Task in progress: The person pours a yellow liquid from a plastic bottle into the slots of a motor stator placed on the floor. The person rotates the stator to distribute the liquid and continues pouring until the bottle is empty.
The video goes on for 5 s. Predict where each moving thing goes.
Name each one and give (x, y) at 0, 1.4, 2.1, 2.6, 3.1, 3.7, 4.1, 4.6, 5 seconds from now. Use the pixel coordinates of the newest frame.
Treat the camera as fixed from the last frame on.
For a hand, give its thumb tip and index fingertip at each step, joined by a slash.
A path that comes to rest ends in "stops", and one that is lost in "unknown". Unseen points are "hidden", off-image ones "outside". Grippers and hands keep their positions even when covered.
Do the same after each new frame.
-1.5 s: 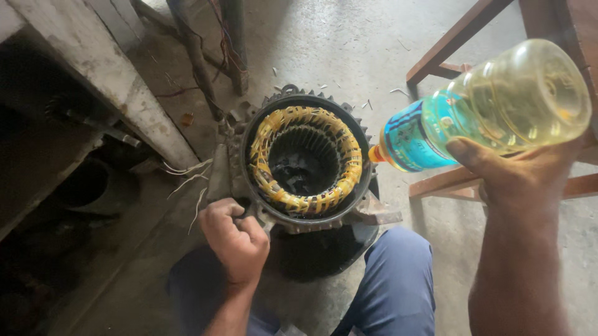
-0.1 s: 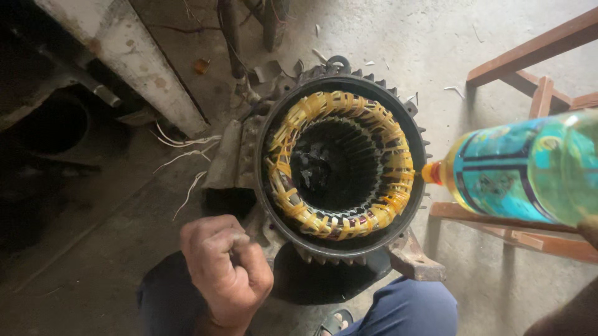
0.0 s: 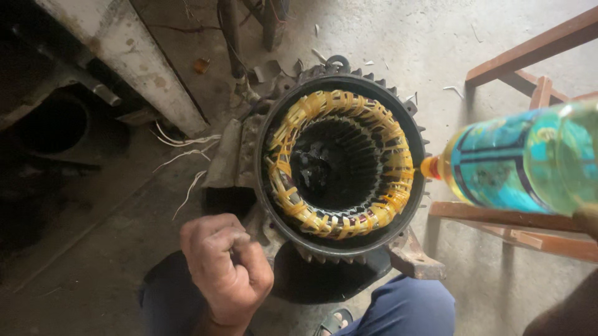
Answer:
clear plastic bottle with blue label and orange cap: hidden (496, 46) (426, 64) (430, 84) (435, 114) (357, 281) (450, 157) (483, 157) (463, 183)
left hand: (240, 235)/(241, 233) (234, 240)/(237, 235) (240, 236)/(239, 234) (243, 237)/(246, 234) (241, 239)/(246, 229) (257, 189)/(252, 188) (242, 234)/(240, 229) (239, 237)/(245, 227) (243, 236)/(248, 231)

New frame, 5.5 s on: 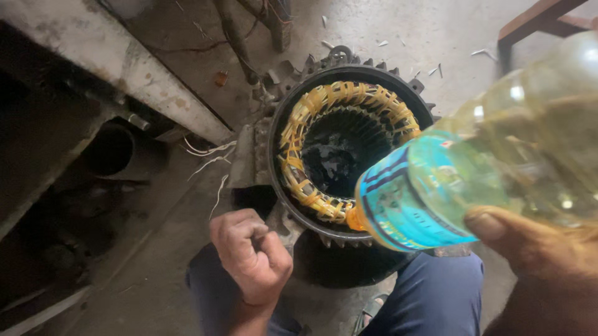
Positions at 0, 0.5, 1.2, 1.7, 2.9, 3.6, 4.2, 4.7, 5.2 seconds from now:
clear plastic bottle with blue label and orange cap: (486, 168) (496, 177) (509, 185) (527, 194) outside (593, 149) outside outside hidden
left hand: (261, 232)/(261, 229) (259, 233)/(258, 232) (255, 232)/(256, 231) (258, 229)/(258, 230) (260, 228)/(261, 230) (261, 228)/(261, 232) (272, 217)/(272, 214) (276, 239)/(260, 230) outside
right hand: (459, 219)/(491, 144) (478, 222)/(514, 146) (512, 222)/(552, 148) (515, 247)/(596, 145) (559, 182)/outside (521, 175)/outside outside outside unknown

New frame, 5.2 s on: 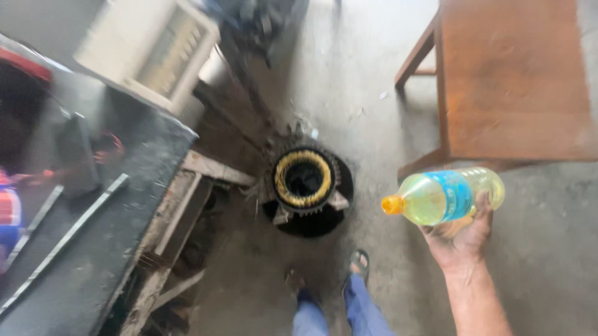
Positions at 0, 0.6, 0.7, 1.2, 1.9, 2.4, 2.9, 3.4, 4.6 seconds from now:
clear plastic bottle with blue label and orange cap: (447, 196) (485, 180) (486, 174) (473, 157) (431, 139) (418, 105) (435, 41) (416, 30) outside
left hand: (266, 331)/(256, 326) (440, 276)/(389, 219) (488, 266)/(422, 195) (501, 184)/(450, 140) (422, 126)/(415, 122) (400, 199)/(365, 188) (349, 333)/outside (313, 303)/(304, 304) (340, 320)/(336, 327)
right hand: (489, 193)/(450, 175) (558, 181)/(479, 154) (567, 167)/(487, 143) (534, 171)/(463, 153) (475, 185)/(497, 117) (455, 130)/(454, 88) (477, 62)/(475, 38) (457, 62)/(455, 41) outside

